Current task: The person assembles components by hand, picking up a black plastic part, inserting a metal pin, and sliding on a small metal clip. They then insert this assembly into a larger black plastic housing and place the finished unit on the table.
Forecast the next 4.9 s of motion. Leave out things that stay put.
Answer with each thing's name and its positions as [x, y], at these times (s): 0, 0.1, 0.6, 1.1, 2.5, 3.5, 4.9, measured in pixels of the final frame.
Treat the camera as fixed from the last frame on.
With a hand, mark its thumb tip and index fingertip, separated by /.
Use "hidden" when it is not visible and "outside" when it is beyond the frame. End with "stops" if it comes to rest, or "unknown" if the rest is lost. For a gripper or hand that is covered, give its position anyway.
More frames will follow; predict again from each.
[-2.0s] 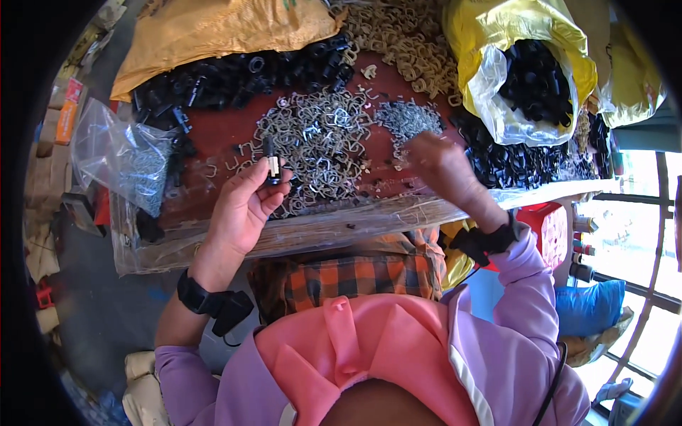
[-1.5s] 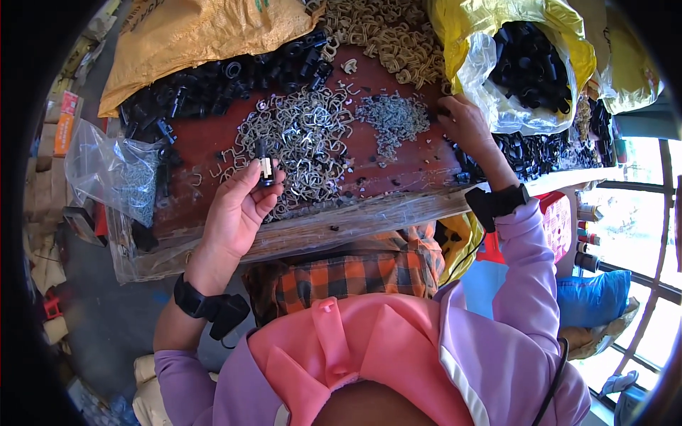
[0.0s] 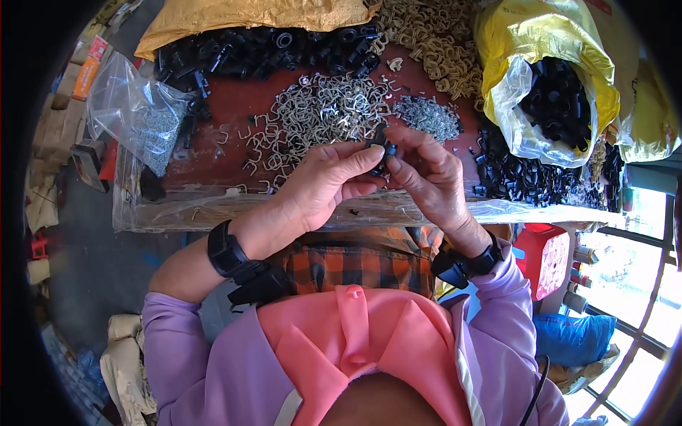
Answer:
black plastic stem with beige clip: [380, 151] [379, 151] [383, 154] [383, 170] [354, 128] [347, 159] hidden
large black plastic housing: hidden hidden hidden hidden [565, 105] [395, 175] [395, 177]
left hand: [372, 149]/[381, 150] [371, 149]/[381, 150] [376, 151]/[386, 153] [372, 157]/[384, 169] [340, 127]/[352, 125] [365, 166]/[369, 156] [382, 166]/[386, 156]
right hand: [392, 162]/[392, 138] [391, 162]/[389, 138] [399, 156]/[399, 145] [383, 180]/[392, 160] [567, 111]/[576, 102] [385, 194]/[389, 153] [373, 204]/[375, 149]

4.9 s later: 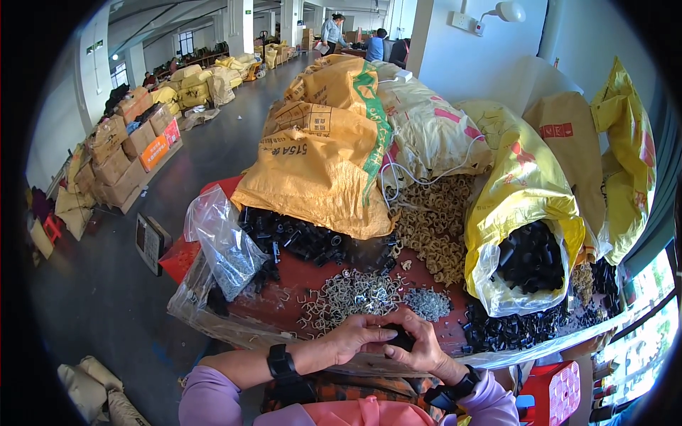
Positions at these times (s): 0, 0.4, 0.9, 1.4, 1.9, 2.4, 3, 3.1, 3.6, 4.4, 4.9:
large black plastic housing: [399, 338] [399, 338] [381, 346] [390, 342] [476, 382] hidden hidden hidden hidden hidden hidden
left hand: [391, 331]/[395, 327] [392, 332]/[395, 329] [388, 295]/[402, 302] [389, 280]/[406, 290] [332, 251]/[328, 242] [361, 268]/[367, 257] [345, 274]/[350, 264] [345, 277]/[348, 267] [343, 281]/[345, 271] [365, 271]/[373, 264] [366, 284]/[370, 281]
right hand: [384, 351]/[387, 320] [383, 349]/[389, 325] [372, 352]/[373, 330] [395, 335]/[386, 308] [476, 385]/[471, 372] [464, 390]/[461, 377] [450, 290]/[450, 284] [450, 288]/[450, 281] [446, 279]/[447, 274] [456, 319]/[455, 317] [417, 335]/[416, 330]

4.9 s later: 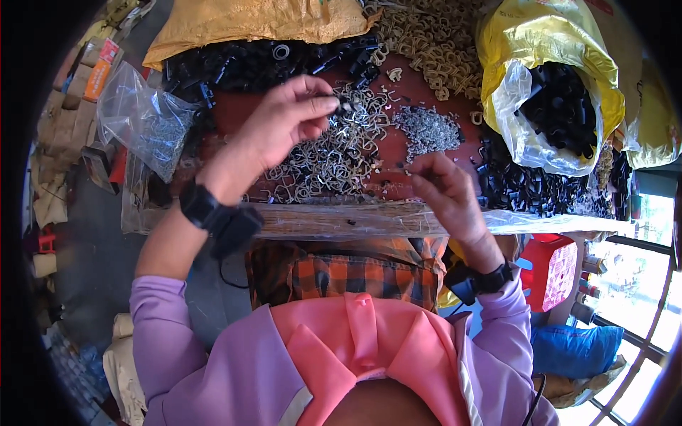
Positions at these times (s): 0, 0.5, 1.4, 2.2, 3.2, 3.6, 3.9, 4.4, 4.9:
black plastic stem: [341, 108] [370, 189] [342, 171] [346, 168] [348, 170] [351, 171] [356, 180] [368, 186] [373, 189]
left hand: [328, 104]/[336, 99] [377, 180]/[384, 179] [359, 183]/[360, 174] [367, 183]/[362, 176] [373, 186]/[370, 184] [371, 184]/[368, 181] [360, 174]/[373, 174] [359, 176]/[377, 175] [368, 193]/[382, 190]
right hand: [414, 180]/[413, 171] [386, 187]/[388, 173] [382, 188]/[379, 171] [380, 184]/[379, 163] [381, 189]/[379, 172] [380, 193]/[385, 188] [383, 191]/[383, 181] [384, 196]/[380, 186] [382, 205]/[380, 197]

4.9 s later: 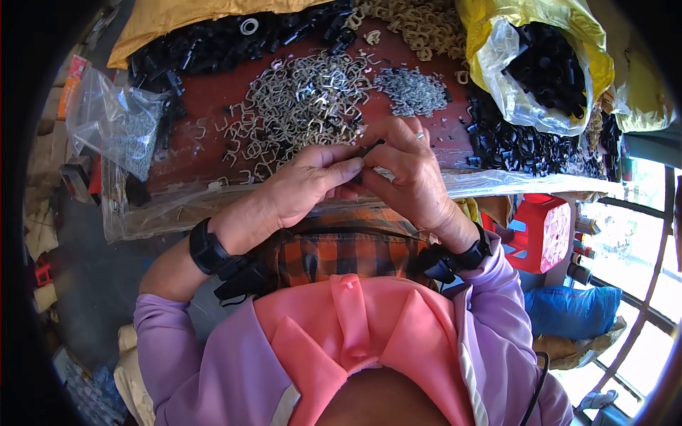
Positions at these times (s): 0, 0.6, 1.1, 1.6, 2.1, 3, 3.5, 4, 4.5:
black plastic stem: [362, 155] [351, 133] [348, 141] [346, 136] [367, 119] [348, 137] [351, 135] [356, 149] [359, 151]
left hand: [357, 160]/[372, 156] [338, 137]/[355, 140] [341, 140]/[355, 143] [337, 132]/[352, 138] [358, 121]/[372, 123] [335, 130]/[351, 133] [331, 136]/[348, 132] [336, 152]/[352, 149] [342, 156]/[357, 153]
right hand: [373, 172]/[370, 163] [468, 106]/[471, 106] [471, 119]/[474, 118] [481, 116]/[485, 116] [420, 127]/[414, 133] [374, 153]/[375, 142] [374, 135]/[370, 134] [370, 157]/[374, 156] [372, 168]/[372, 161]

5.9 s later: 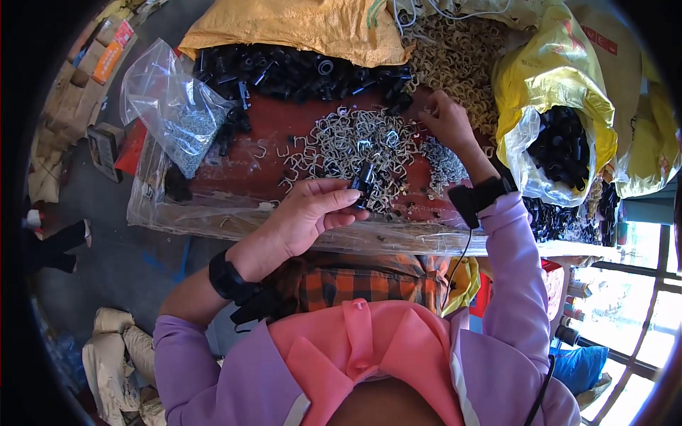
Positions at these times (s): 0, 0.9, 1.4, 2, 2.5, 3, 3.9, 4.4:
black plastic stem: [362, 185] [393, 188] [377, 187] [366, 183] [366, 184] [386, 190] [398, 197] [386, 197]
beige plastic clip: [428, 111] [393, 193] [375, 190] [364, 186] [365, 187] [387, 195] [395, 200] [384, 202]
small black plastic cap: hidden hidden hidden [474, 164] [474, 163] [447, 180] [408, 185] [395, 187]
left hand: [349, 192]/[358, 191] [379, 191]/[386, 189] [367, 185]/[374, 189] [355, 182]/[363, 185] [356, 185]/[365, 188] [379, 192]/[386, 192] [386, 188]/[394, 202] [380, 190]/[383, 195]
right hand: [423, 112]/[430, 106] [404, 184]/[399, 186] [455, 167]/[457, 156] [476, 167]/[480, 161] [472, 170]/[479, 161] [452, 183]/[449, 173] [459, 192]/[462, 182] [525, 126]/[537, 130]

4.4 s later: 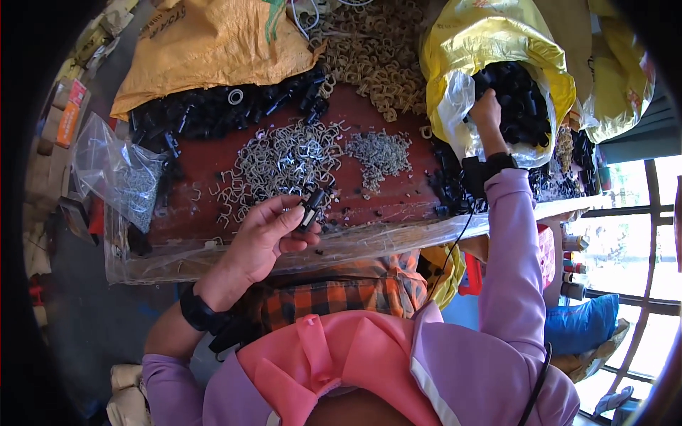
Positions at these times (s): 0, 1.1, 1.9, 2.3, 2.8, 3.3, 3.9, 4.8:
black plastic stem: [309, 211] [338, 235] hidden hidden hidden hidden hidden hidden
large black plastic housing: [482, 85] [365, 235] [350, 235] [367, 259] [443, 267] [435, 270] hidden hidden
left hand: [298, 206]/[308, 208] [338, 230]/[345, 223] [335, 222]/[340, 213] [353, 236]/[357, 223] [336, 212]/[339, 203] [324, 204]/[332, 194] [288, 204]/[299, 196] [302, 109]/[319, 97]
right hand: [468, 92]/[483, 94] [368, 222]/[354, 211] [352, 219]/[342, 205] [360, 301]/[337, 226] [439, 271]/[442, 244] [460, 250]/[462, 237] [435, 139]/[440, 136] [420, 188]/[420, 186]

